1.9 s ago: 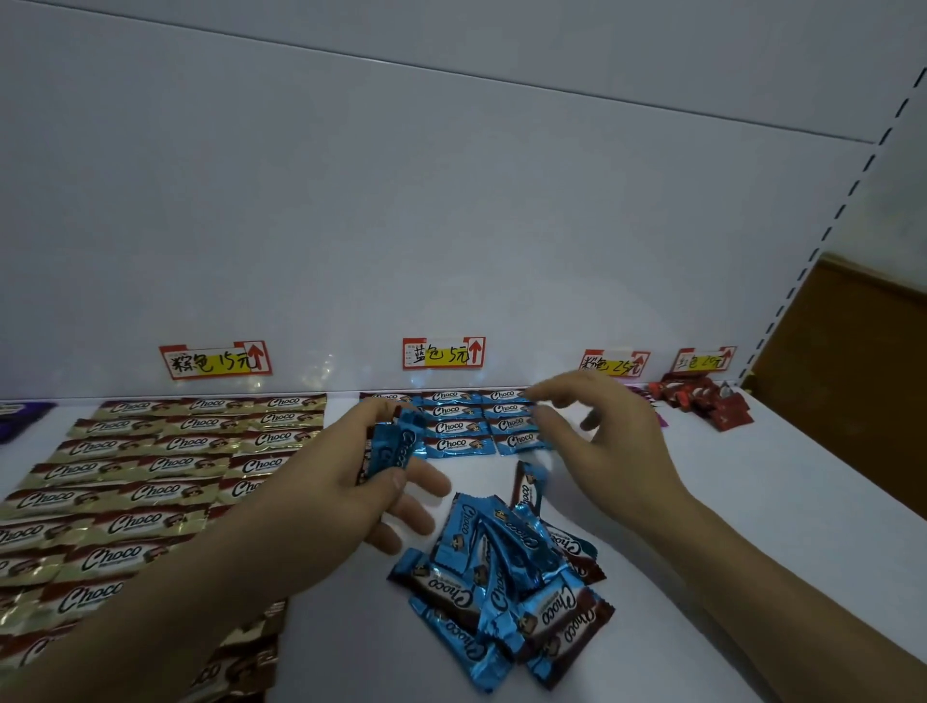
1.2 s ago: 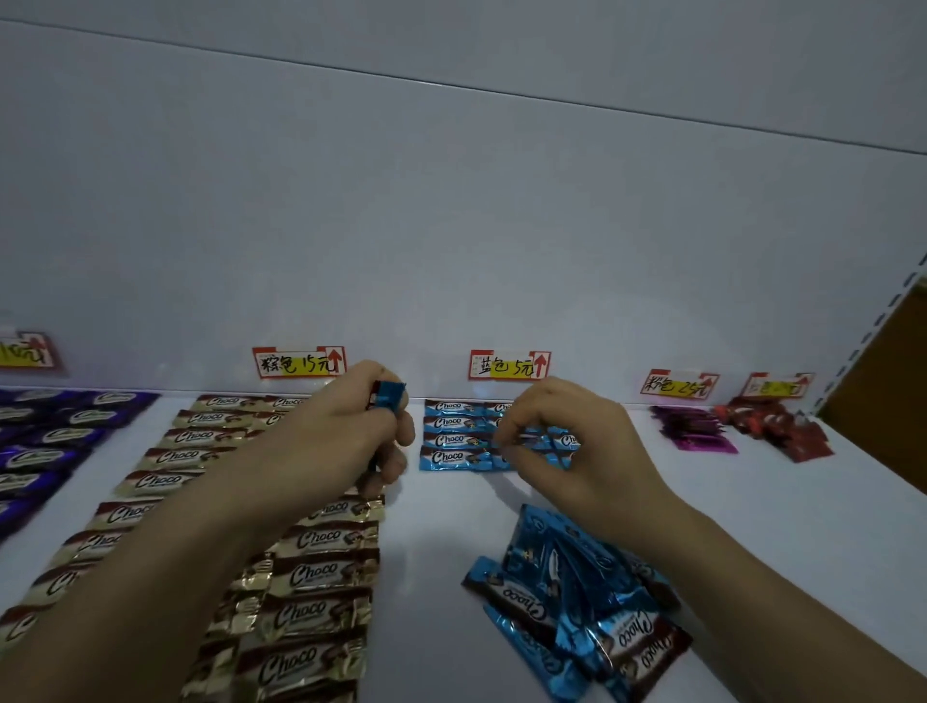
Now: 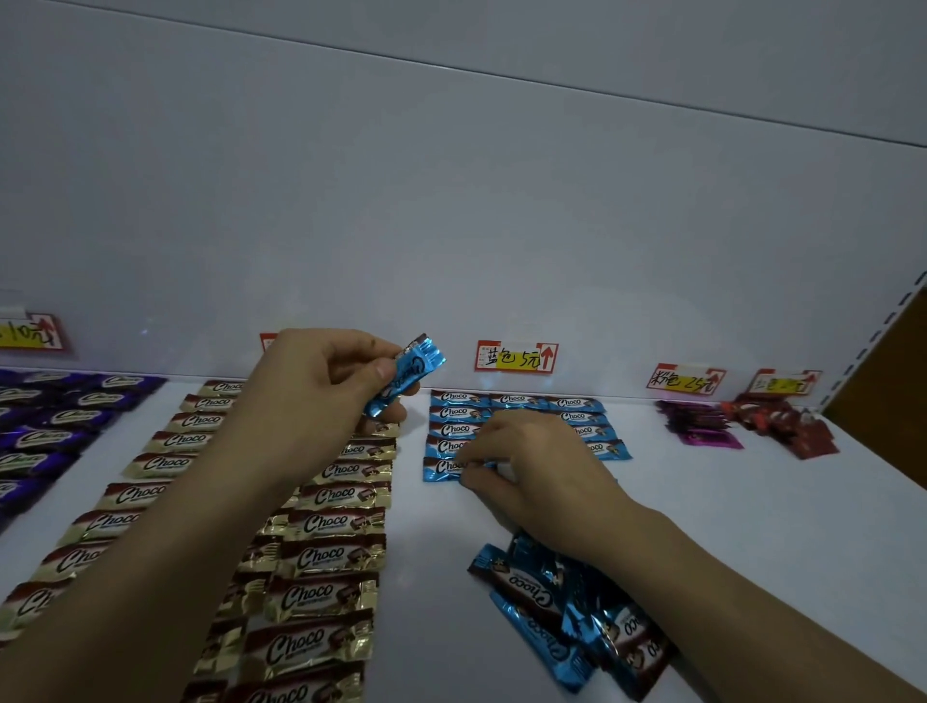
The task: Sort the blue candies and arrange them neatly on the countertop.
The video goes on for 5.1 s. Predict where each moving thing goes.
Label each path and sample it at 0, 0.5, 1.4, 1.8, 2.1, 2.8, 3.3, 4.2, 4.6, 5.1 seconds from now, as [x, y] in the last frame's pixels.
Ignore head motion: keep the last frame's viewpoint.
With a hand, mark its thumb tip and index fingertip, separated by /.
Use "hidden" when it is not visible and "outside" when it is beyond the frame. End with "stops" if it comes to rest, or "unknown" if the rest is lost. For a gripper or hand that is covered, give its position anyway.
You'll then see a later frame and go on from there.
bunch of blue candies: [591, 612] [591, 612] [591, 612] [591, 612] [632, 595] [701, 593] [674, 473] [489, 403] [493, 405] [497, 419]
blue Choco candy: [450, 470] [469, 471] [491, 469] [497, 470] [472, 473] stops
blue Choco candy: [404, 375] [540, 389] [523, 474] [530, 469] stops
blue Choco candy: [603, 496] [603, 496] [603, 496] [603, 496] [603, 496] [603, 496] [603, 496] [606, 479] [609, 478] [614, 477]
left hand: [387, 359]/[410, 343] [474, 418]/[486, 407] [464, 498]/[508, 468] [478, 494]/[513, 463] [690, 671]/[603, 473] [718, 582]/[668, 529] [658, 427]/[667, 428] [488, 348]/[501, 367] [491, 350]/[502, 375] [497, 364]/[508, 388]
right hand: [460, 459]/[447, 446] [552, 394]/[547, 369] [536, 477]/[522, 466] [573, 422]/[554, 414] [625, 516]/[585, 489] [728, 483]/[711, 472] [725, 484]/[708, 480] [610, 480]/[600, 467] [605, 475]/[597, 456] [652, 461]/[632, 439]

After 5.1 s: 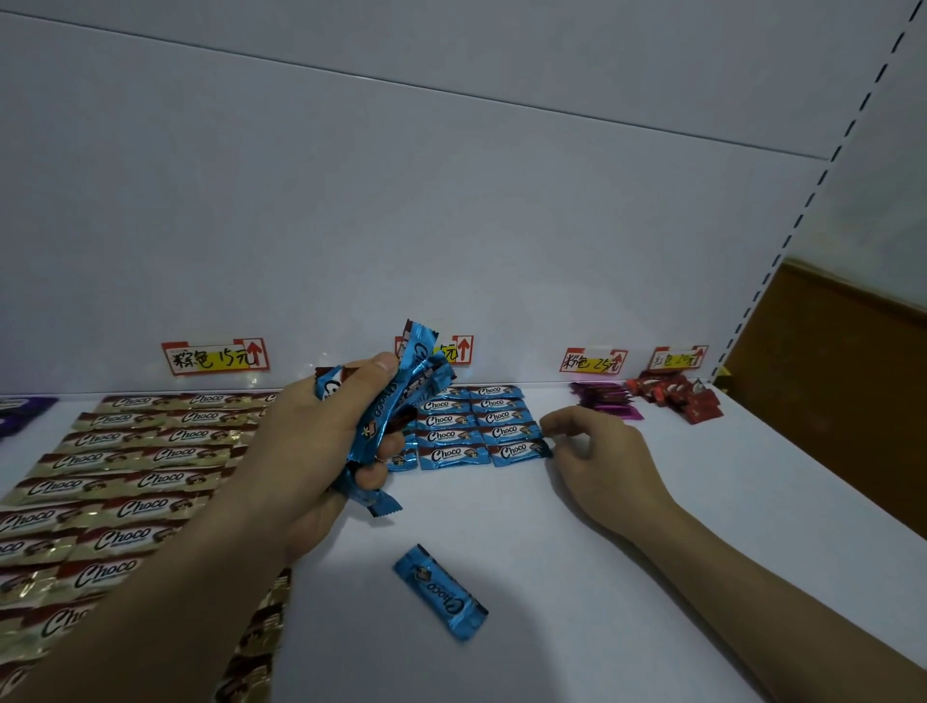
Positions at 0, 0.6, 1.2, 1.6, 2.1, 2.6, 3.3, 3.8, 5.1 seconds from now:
bunch of blue candies: [388, 406] [385, 424] [308, 367] [290, 358] [317, 373] [374, 436] [343, 394] [350, 402] [359, 408]
blue Choco candy: hidden [445, 353] [378, 510] [384, 494] [386, 484] stops
blue Choco candy: hidden hidden hidden hidden hidden [439, 405] [453, 493] [450, 479] [457, 477]
left hand: [395, 355]/[410, 378] [409, 382]/[414, 398] [320, 332]/[338, 342] [299, 320]/[314, 326] [336, 345]/[344, 359] [417, 404]/[418, 406] [370, 367]/[370, 384] [381, 373]/[381, 379] [386, 382]/[393, 397]
right hand: [561, 437]/[543, 419] [462, 326]/[450, 336] [363, 522]/[359, 499] [396, 501]/[383, 491] [411, 440]/[400, 429] [467, 404]/[461, 371] [471, 502]/[461, 490] [466, 493]/[452, 476] [540, 488]/[532, 476]

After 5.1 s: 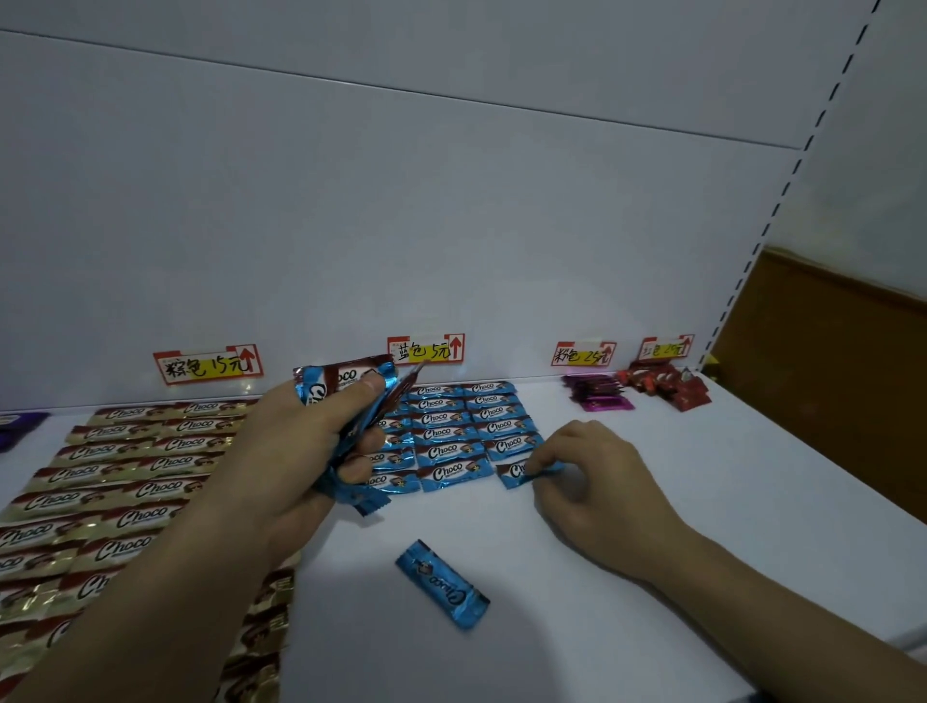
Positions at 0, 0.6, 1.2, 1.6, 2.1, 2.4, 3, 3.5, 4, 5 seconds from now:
bunch of blue candies: [355, 409] [356, 407] [354, 407] [305, 378] [335, 386] [273, 361] [290, 357] [291, 359] stops
blue Choco candy: hidden hidden hidden hidden [389, 380] [401, 378] [382, 522] [379, 521] [439, 508] [365, 514]
left hand: [381, 381]/[388, 396] [377, 378]/[382, 400] [380, 377]/[385, 393] [332, 347]/[338, 360] [360, 355]/[363, 368] [291, 326]/[287, 334] [299, 323]/[297, 324] [301, 324]/[300, 329] [306, 325]/[306, 330] [309, 328]/[306, 338]
right hand: [536, 480]/[528, 468] [490, 502]/[473, 468] [492, 507]/[458, 463] [434, 485]/[408, 462] [402, 337]/[391, 347] [421, 367]/[422, 354] [432, 518]/[388, 512] [380, 531]/[361, 499] [424, 539]/[418, 495] [371, 546]/[352, 504]

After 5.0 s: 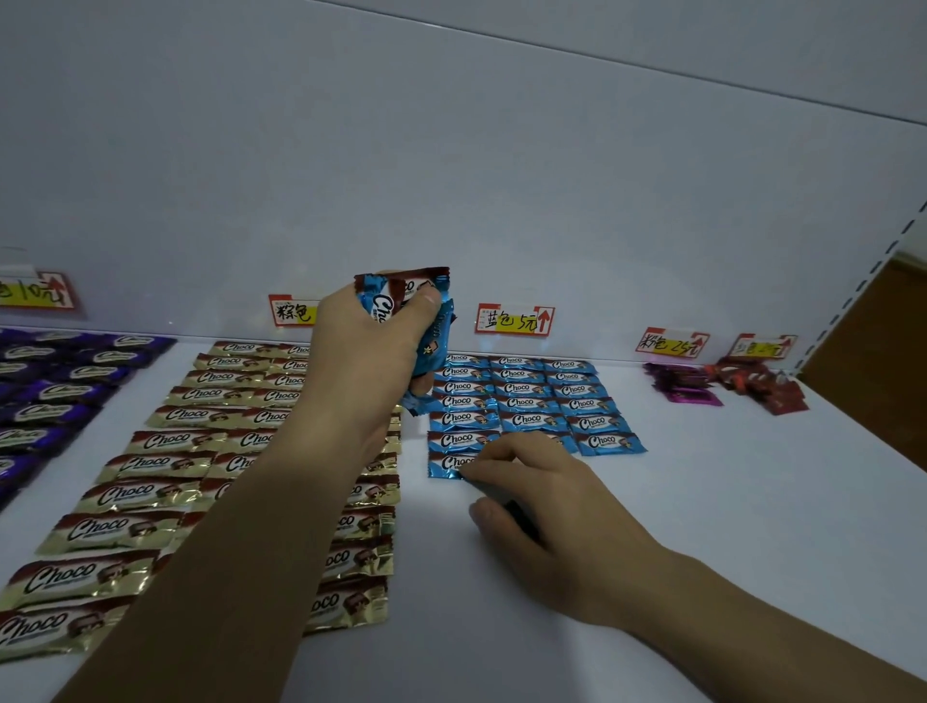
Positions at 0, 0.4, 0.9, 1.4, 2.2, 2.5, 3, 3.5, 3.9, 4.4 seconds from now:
bunch of blue candies: [411, 316] [463, 341] [438, 365] [436, 365] [433, 367] [431, 366] [486, 384] [439, 381] stops
blue Choco candy: hidden [495, 360] [596, 450] [535, 482] [524, 465] [508, 472] [545, 464] stops
blue Choco candy: hidden hidden hidden hidden [471, 293] [471, 292] [581, 361] [638, 479] [612, 469] [617, 465]
left hand: [430, 283]/[420, 293] [486, 322]/[499, 328] [465, 306]/[470, 329] [426, 296]/[477, 329] [452, 302]/[461, 310] [450, 300]/[457, 303] [526, 332]/[526, 352] [477, 317]/[476, 326] [474, 319]/[476, 328] [465, 317]/[478, 330]
right hand: [468, 496]/[447, 456] [486, 356]/[500, 328] [569, 443]/[555, 424] [557, 495]/[539, 477] [499, 456]/[484, 446] [466, 465]/[455, 457] [591, 374]/[586, 347] [643, 488]/[631, 475] [631, 486]/[609, 467] [631, 453]/[611, 437]

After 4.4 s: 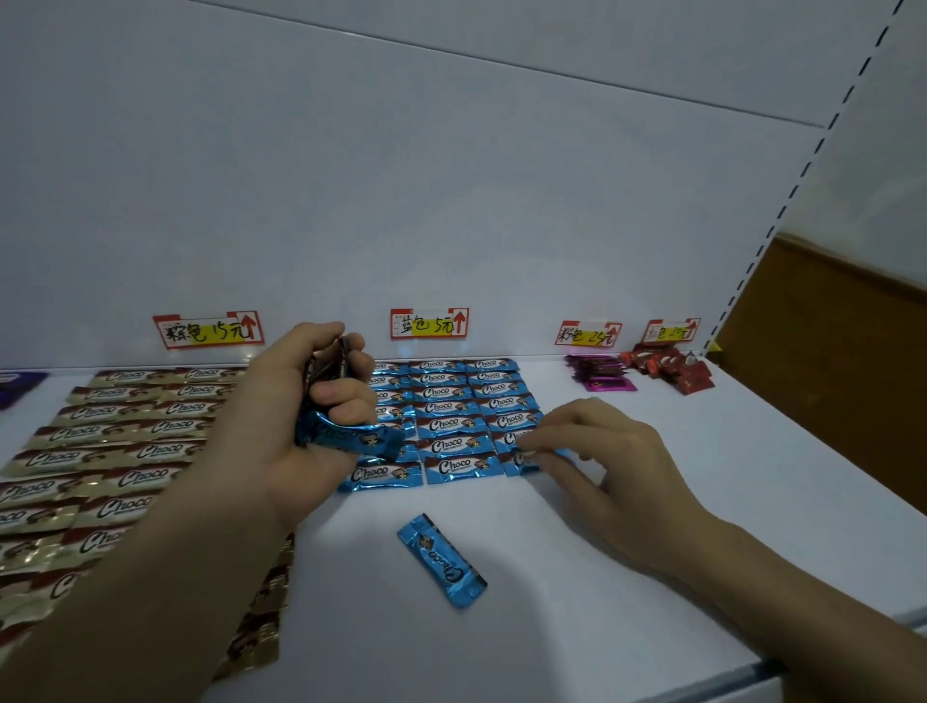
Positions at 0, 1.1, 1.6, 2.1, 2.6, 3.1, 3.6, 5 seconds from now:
bunch of blue candies: [327, 394] [270, 384] [227, 391] [240, 402] [305, 423] [275, 420] [339, 407] [363, 474]
blue Choco candy: [527, 461] [523, 480] stops
blue Choco candy: hidden [385, 521] [371, 508] [370, 503] [378, 501] stops
blue Choco candy: hidden hidden hidden hidden [370, 430] [518, 499] [475, 503] [462, 499]
left hand: [353, 327]/[367, 339] [295, 293]/[297, 320] [258, 346]/[286, 321] [266, 364]/[295, 338] [397, 427]/[371, 397] [297, 372]/[329, 371] [367, 405]/[379, 384] [403, 430]/[437, 403]
right hand: [536, 449]/[519, 434] [394, 533]/[377, 516] [389, 525]/[370, 497] [386, 536]/[362, 503] [408, 414]/[397, 370] [507, 509]/[508, 494] [485, 522]/[467, 512] [579, 446]/[549, 427]

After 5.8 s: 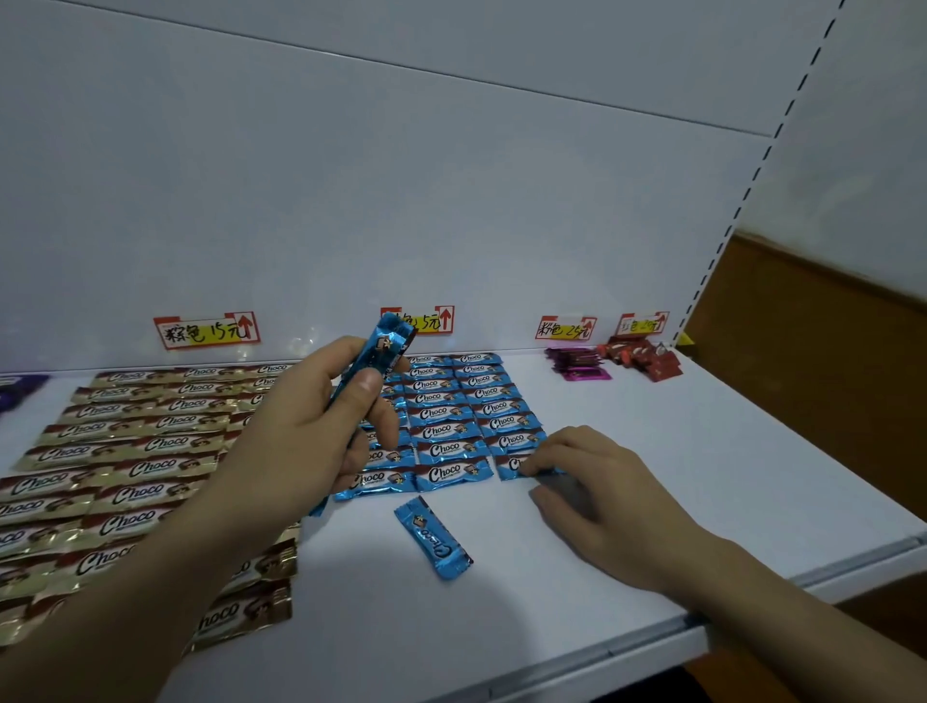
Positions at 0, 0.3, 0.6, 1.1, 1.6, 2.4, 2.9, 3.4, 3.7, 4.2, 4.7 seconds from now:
bunch of blue candies: [371, 370] [394, 372] [364, 349] [348, 324] [341, 314] [350, 320] [348, 324] [371, 376] [284, 441] [309, 389] [344, 401]
blue Choco candy: [433, 538] [433, 538] [417, 530] [393, 552] [372, 557] [369, 511] stops
blue Choco candy: hidden hidden hidden hidden hidden hidden hidden [417, 350] [455, 408] [458, 510] [449, 501]
left hand: [371, 365]/[406, 351] [393, 378]/[404, 406] [364, 356]/[378, 379] [344, 331]/[364, 350] [329, 326]/[360, 335] [334, 330]/[365, 338] [336, 337]/[366, 342] [367, 374]/[396, 380] [308, 395]/[347, 353] [320, 358]/[325, 337] [347, 369]/[353, 365]
right hand: [533, 488]/[519, 468] [525, 464]/[516, 446] [408, 536]/[403, 516] [413, 526]/[397, 514] [389, 566]/[404, 559] [385, 522]/[372, 510] [386, 519]/[374, 508] [420, 404]/[430, 362] [468, 426]/[457, 394] [492, 532]/[464, 509] [491, 533]/[454, 502]

